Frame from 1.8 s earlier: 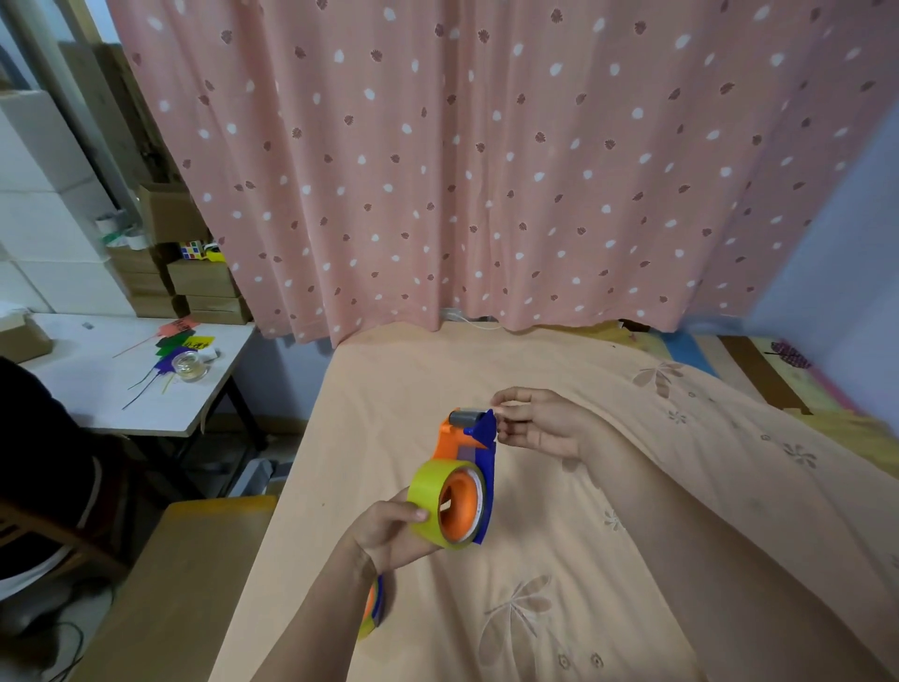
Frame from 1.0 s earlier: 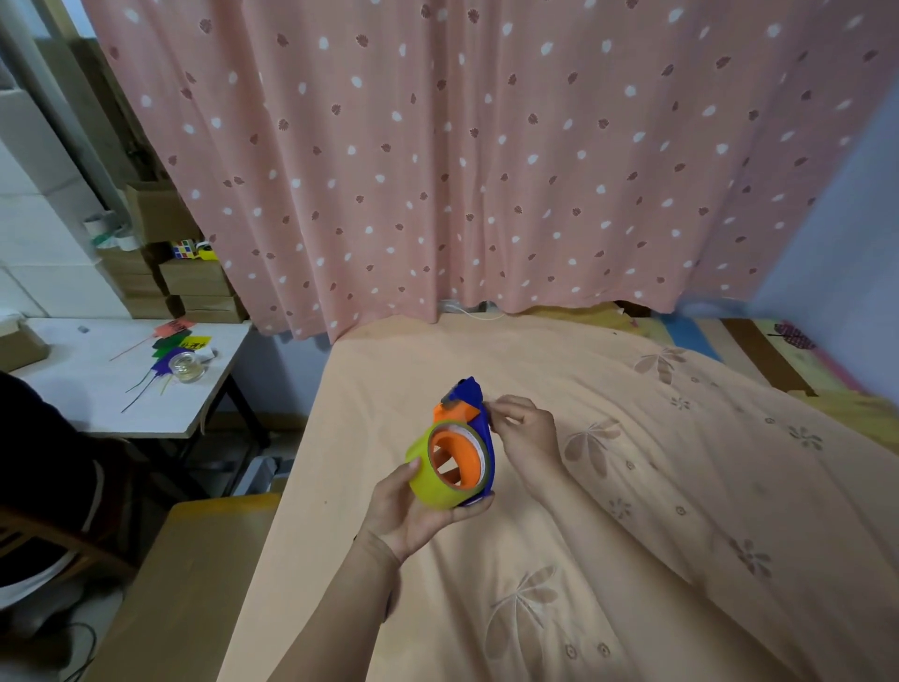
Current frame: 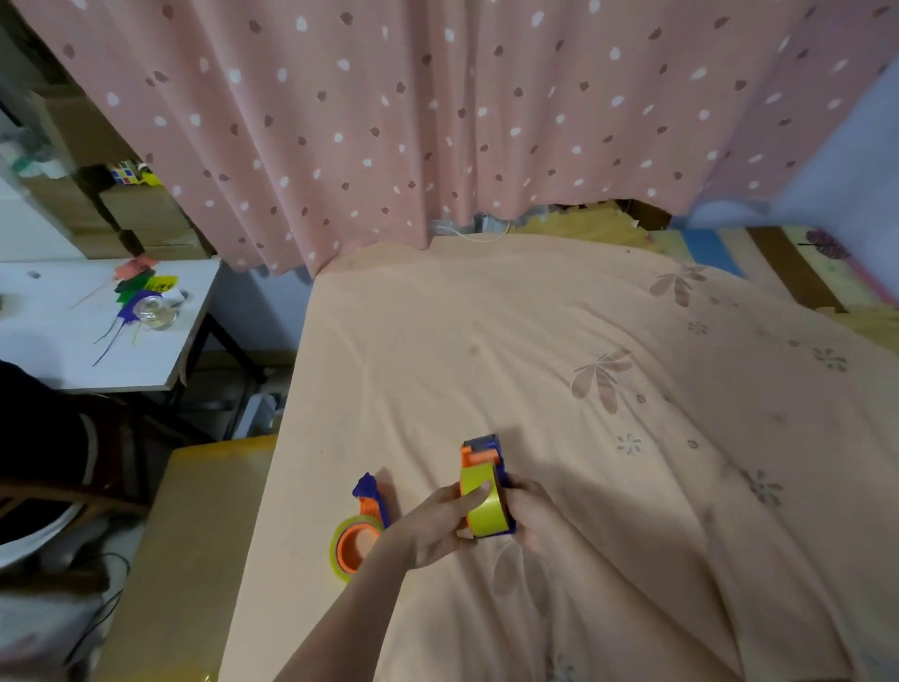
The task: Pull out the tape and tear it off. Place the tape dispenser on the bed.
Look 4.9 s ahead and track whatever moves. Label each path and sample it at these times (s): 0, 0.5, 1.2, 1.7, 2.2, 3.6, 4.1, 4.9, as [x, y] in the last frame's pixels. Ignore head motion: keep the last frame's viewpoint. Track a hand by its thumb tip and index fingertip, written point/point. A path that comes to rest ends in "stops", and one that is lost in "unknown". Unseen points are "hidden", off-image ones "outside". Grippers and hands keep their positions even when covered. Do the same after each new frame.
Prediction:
orange and blue tape dispenser with yellow roll: [485, 492] [504, 504] [508, 516] stops
orange and blue tape dispenser with yellow roll: [360, 534] [360, 534] [360, 534] [360, 534] [360, 534] [374, 489] [415, 454] [436, 481]
left hand: [492, 483]/[499, 489] [508, 488]/[521, 489] [507, 487]/[502, 496] [512, 504]/[507, 497] [500, 496]/[481, 501] [367, 504]/[366, 481] [434, 490]/[411, 428] [464, 527]/[433, 441]

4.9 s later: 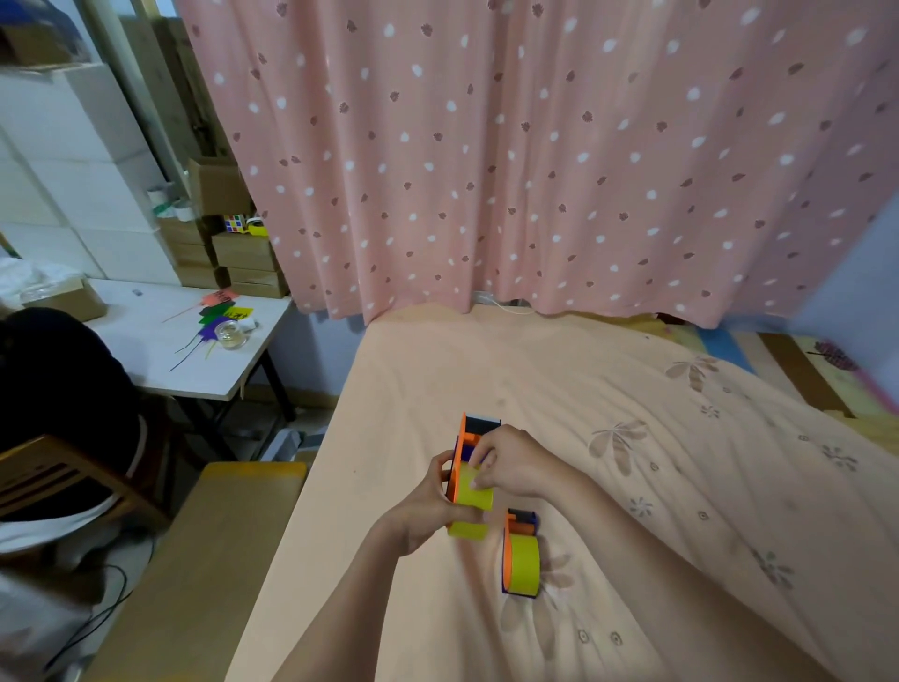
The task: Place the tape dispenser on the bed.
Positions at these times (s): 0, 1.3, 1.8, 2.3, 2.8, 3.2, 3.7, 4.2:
orange and blue tape dispenser with yellow roll: [471, 482] [499, 487] [493, 494] [492, 490] [460, 466] [454, 448] [469, 436] [470, 495]
left hand: [492, 523]/[468, 455] [511, 529]/[490, 461] [493, 536]/[493, 467] [486, 531]/[504, 491] [429, 460]/[486, 472] [422, 431]/[482, 455] [442, 416]/[489, 431] [469, 480]/[484, 490]
right hand: [470, 485]/[468, 470] [534, 398]/[522, 407] [514, 405]/[515, 404] [525, 401]/[527, 387] [520, 412]/[512, 405] [517, 416]/[504, 406] [509, 418]/[499, 422] [471, 486]/[462, 479]

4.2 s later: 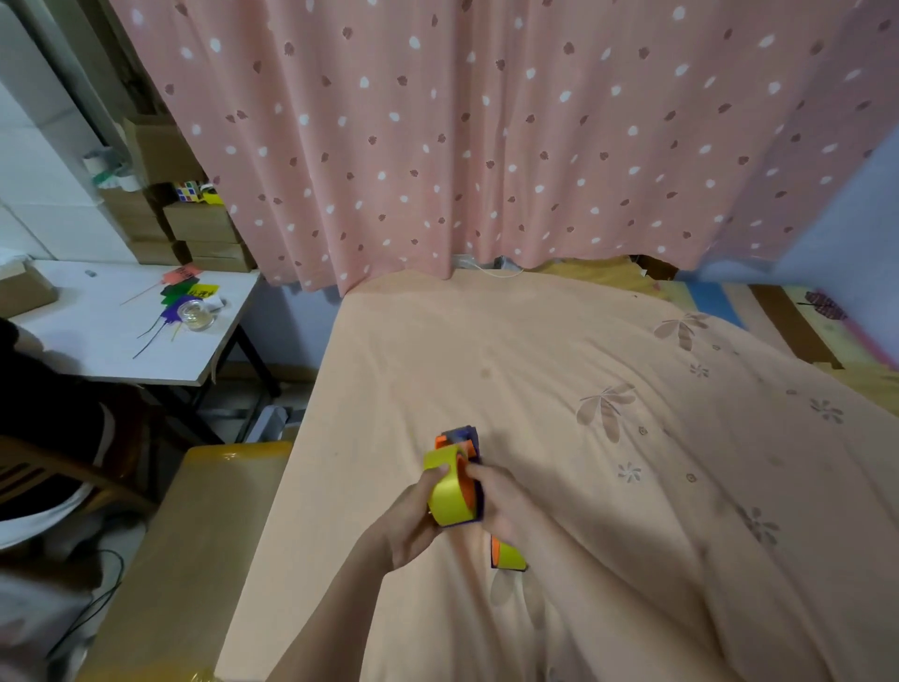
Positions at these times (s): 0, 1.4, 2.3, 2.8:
orange and blue tape dispenser with yellow roll: [452, 480] [458, 508] [462, 516] [462, 517]
left hand: [450, 466]/[467, 473] [462, 499]/[457, 502] [470, 517]/[473, 508] [460, 519]/[468, 514]
right hand: [453, 469]/[444, 461] [455, 501]/[445, 501] [473, 498]/[483, 491] [468, 499]/[486, 488]

